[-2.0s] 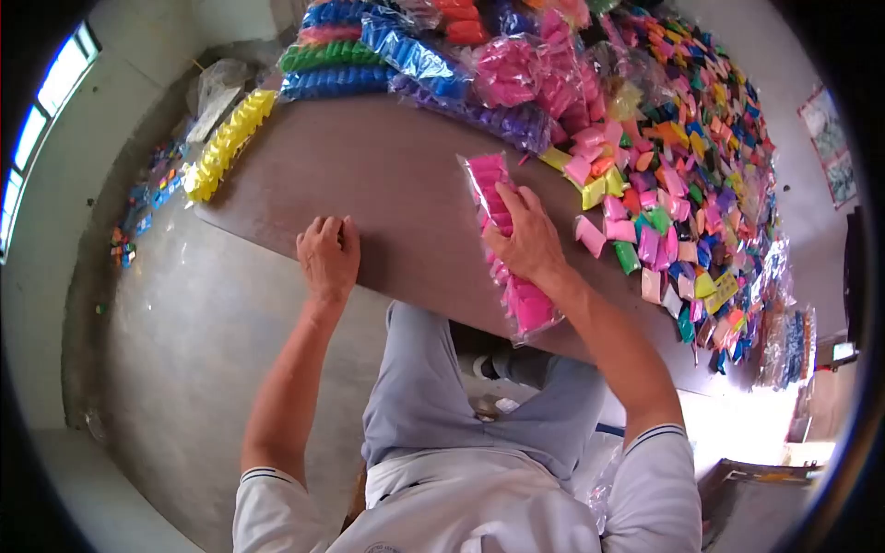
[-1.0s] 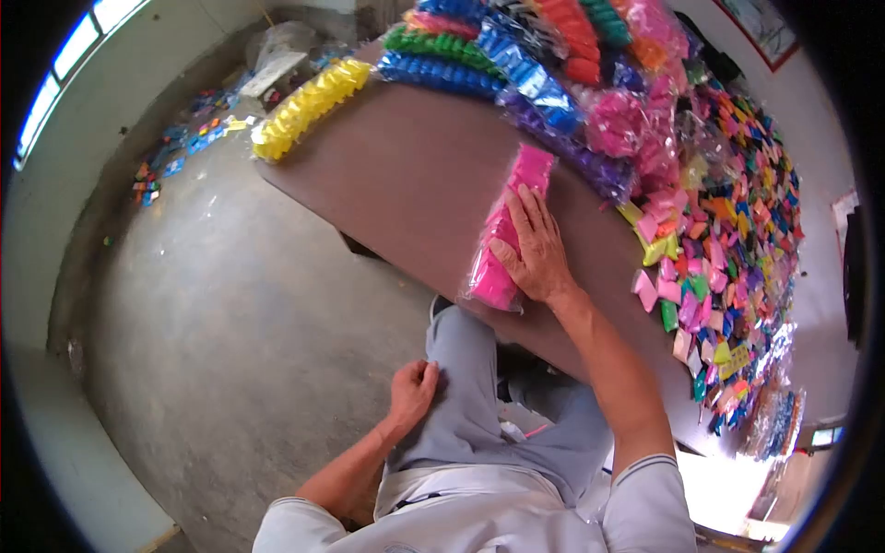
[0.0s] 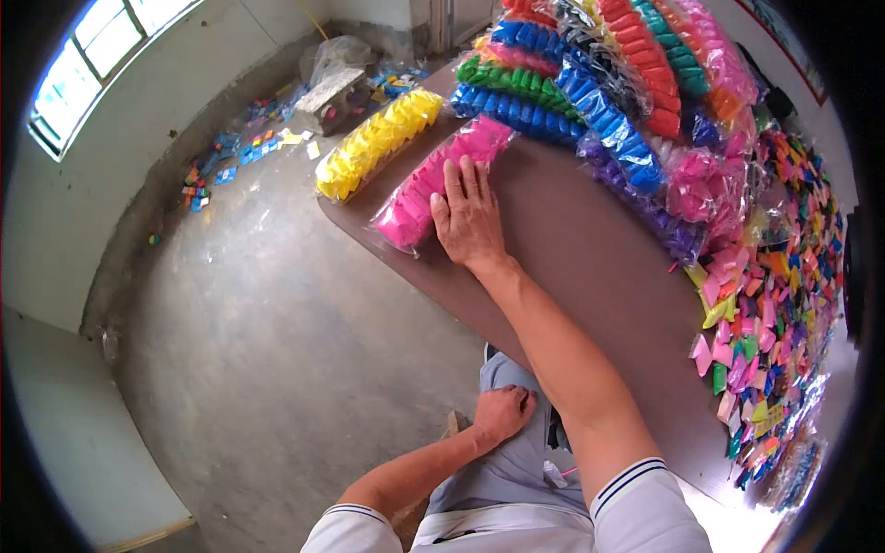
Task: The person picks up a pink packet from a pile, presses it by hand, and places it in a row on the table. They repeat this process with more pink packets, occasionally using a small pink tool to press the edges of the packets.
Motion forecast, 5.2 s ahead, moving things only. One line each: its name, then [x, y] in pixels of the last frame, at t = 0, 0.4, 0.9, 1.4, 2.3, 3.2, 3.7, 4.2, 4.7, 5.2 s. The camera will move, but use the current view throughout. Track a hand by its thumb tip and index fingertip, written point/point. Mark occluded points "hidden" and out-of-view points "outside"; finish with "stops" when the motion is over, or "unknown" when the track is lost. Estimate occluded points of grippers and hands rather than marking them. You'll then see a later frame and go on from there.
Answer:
long clear bag of pink packets: [441, 181] [422, 165] [427, 158] stops
small pink packet: [738, 373] [738, 373] [738, 373] [738, 373] [738, 373] [738, 373] [738, 373] [740, 365] [720, 400] [697, 415]
left hand: [530, 395]/[520, 402] [537, 398]/[526, 401] [529, 402]/[523, 395] [514, 421]/[497, 431] [679, 366]/[671, 371] [684, 371]/[677, 375] [688, 384]/[683, 385] [690, 386]/[683, 388] [703, 421]/[692, 413] [696, 415]/[685, 413]
right hand: [435, 198]/[450, 162] [417, 181]/[432, 147] [461, 198]/[462, 181] [578, 418]/[578, 407] [703, 455]/[705, 454] [706, 453]/[707, 453] [714, 446]/[718, 444] [734, 372]/[743, 374] [718, 409]/[718, 401] [702, 424]/[696, 415]

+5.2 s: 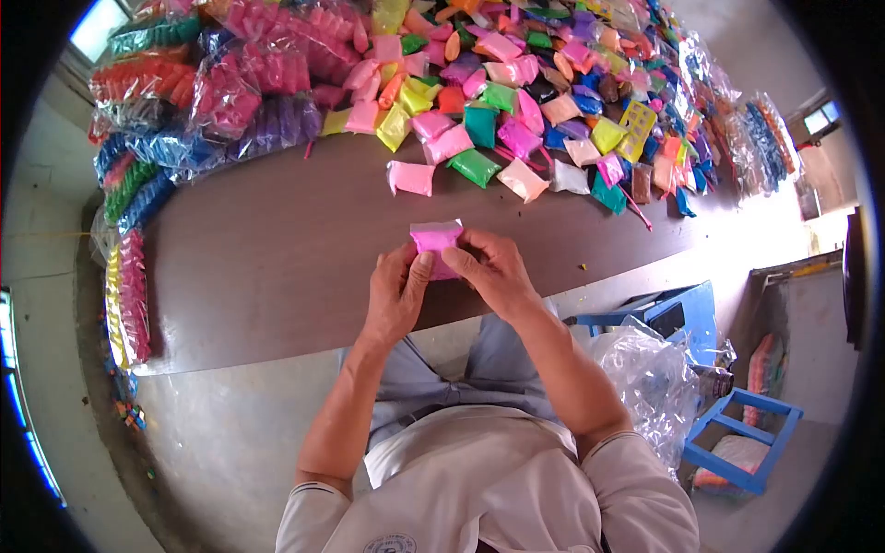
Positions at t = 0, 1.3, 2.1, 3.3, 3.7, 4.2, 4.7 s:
small pink packet: [437, 247] [441, 254] [358, 222] [338, 223] [314, 225] stops
small pink packet: [610, 169] [610, 169] [610, 169] [610, 169] [610, 169] [615, 169] [503, 225]
left hand: [427, 253]/[428, 256] [441, 267]/[430, 256] [238, 264]/[252, 265] [264, 279]/[270, 280] [275, 278]/[276, 277] [275, 278]/[276, 277] [340, 283]/[359, 289]
right hand: [447, 254]/[443, 246] [450, 254]/[449, 242] [370, 223]/[381, 209] [322, 277]/[322, 230] [327, 256]/[323, 222] [608, 171]/[622, 163] [519, 218]/[506, 222]

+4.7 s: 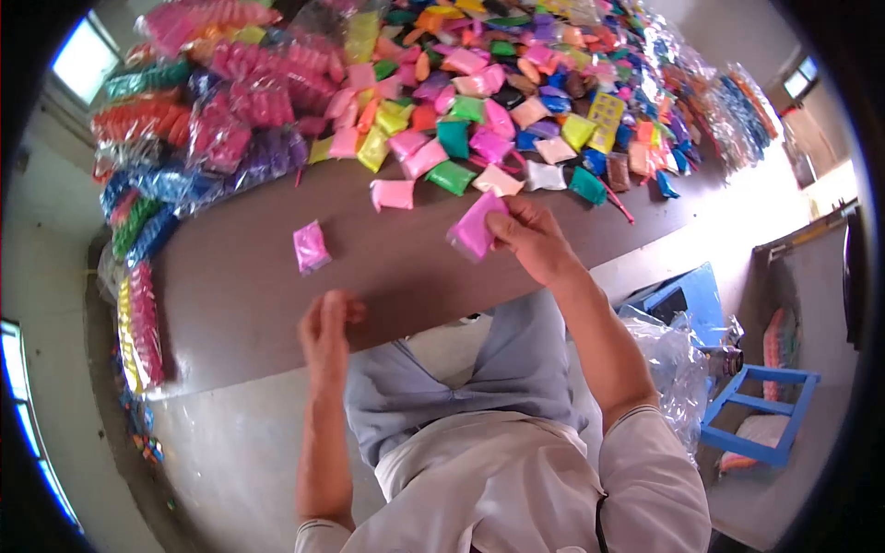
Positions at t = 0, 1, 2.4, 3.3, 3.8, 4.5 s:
small pink packet: [311, 246] [311, 246] [213, 276] stops
small pink packet: [477, 225] [374, 238] [231, 266] [240, 262] stops
small bright pink packet: [491, 144] [491, 144] [491, 144] [499, 140] [432, 256] [414, 286]
left hand: [333, 294]/[352, 299] [330, 286]/[348, 312] [256, 296]/[268, 313] [265, 298]/[268, 319] [426, 283]/[436, 285] [397, 288]/[422, 297]
right hand: [489, 217]/[479, 222] [369, 222]/[377, 209] [215, 278]/[209, 252] [497, 152]/[494, 128] [409, 272]/[431, 237] [432, 262]/[426, 257]

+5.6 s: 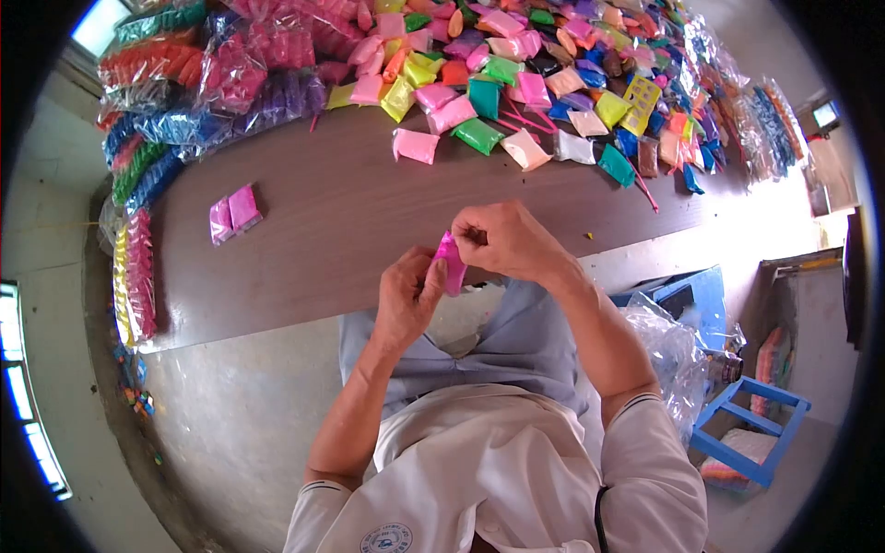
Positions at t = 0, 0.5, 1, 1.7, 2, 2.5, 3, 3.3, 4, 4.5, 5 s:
small bright pink packet: [448, 263] [453, 258] [451, 258] [452, 260] [461, 258] [447, 241] [431, 250] [436, 253] stops
thin pink plastic tool: [644, 189] [644, 189] [644, 189] [644, 189] [644, 189] [644, 189] [644, 189] [644, 189] [644, 189] [646, 191] [586, 202]
left hand: [446, 260]/[442, 272] [447, 262]/[441, 275] [446, 263]/[443, 276] [446, 265]/[442, 274] [451, 266]/[447, 275] [445, 255]/[448, 255] [434, 250]/[446, 253] [437, 253]/[447, 256] [436, 249]/[444, 265] stops
right hand: [461, 238]/[458, 228] [466, 232]/[461, 227] [461, 232]/[481, 228] [463, 232]/[459, 231] [465, 243]/[470, 243] [458, 242]/[445, 209] [442, 253]/[440, 236] [451, 241]/[448, 225] [629, 195]/[633, 190] [651, 196]/[654, 192] [590, 194]/[588, 189]

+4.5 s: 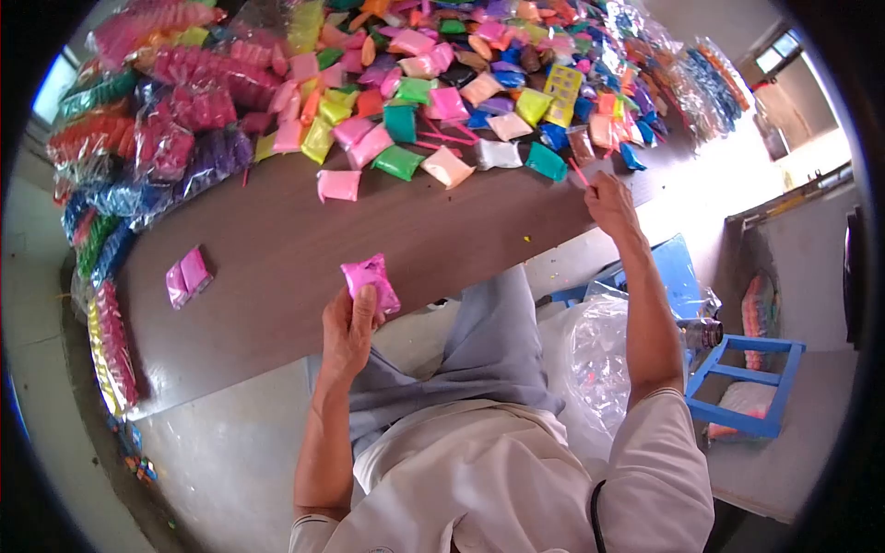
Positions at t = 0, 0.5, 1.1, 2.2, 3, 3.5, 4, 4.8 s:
small bright pink packet: [371, 285] [373, 285] [396, 277] [407, 281] [415, 288] [415, 290] [400, 288] [414, 286]
thin pink plastic tool: [584, 180] [508, 209] [446, 267] [446, 284] [449, 295] [448, 292] [456, 297] [452, 283]
left hand: [366, 284]/[379, 301] [369, 285]/[382, 300] [392, 272]/[387, 295] [408, 282]/[392, 303] [419, 297]/[406, 312] [416, 297]/[405, 312] [388, 286]/[385, 309] [409, 281]/[396, 302]
right hand: [588, 184]/[591, 179] [508, 201]/[507, 197] [427, 261]/[427, 256] [438, 285]/[438, 281] [442, 289]/[445, 286] [448, 282]/[446, 276] stops

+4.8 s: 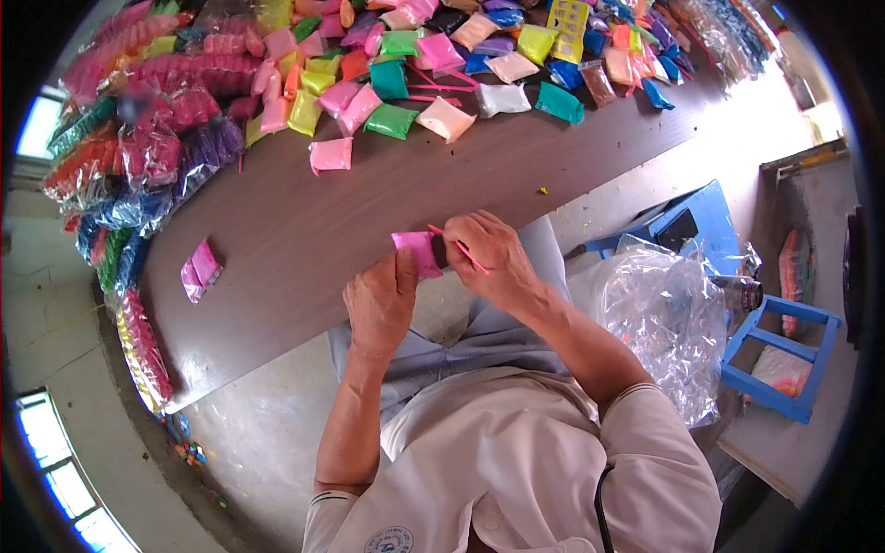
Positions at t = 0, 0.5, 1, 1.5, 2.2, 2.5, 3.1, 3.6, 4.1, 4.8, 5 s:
thin pink plastic tool: [459, 247] [464, 252] [459, 247] [459, 264] [461, 252] [463, 253] [459, 253] [464, 251] [477, 265] [475, 268] [467, 280]

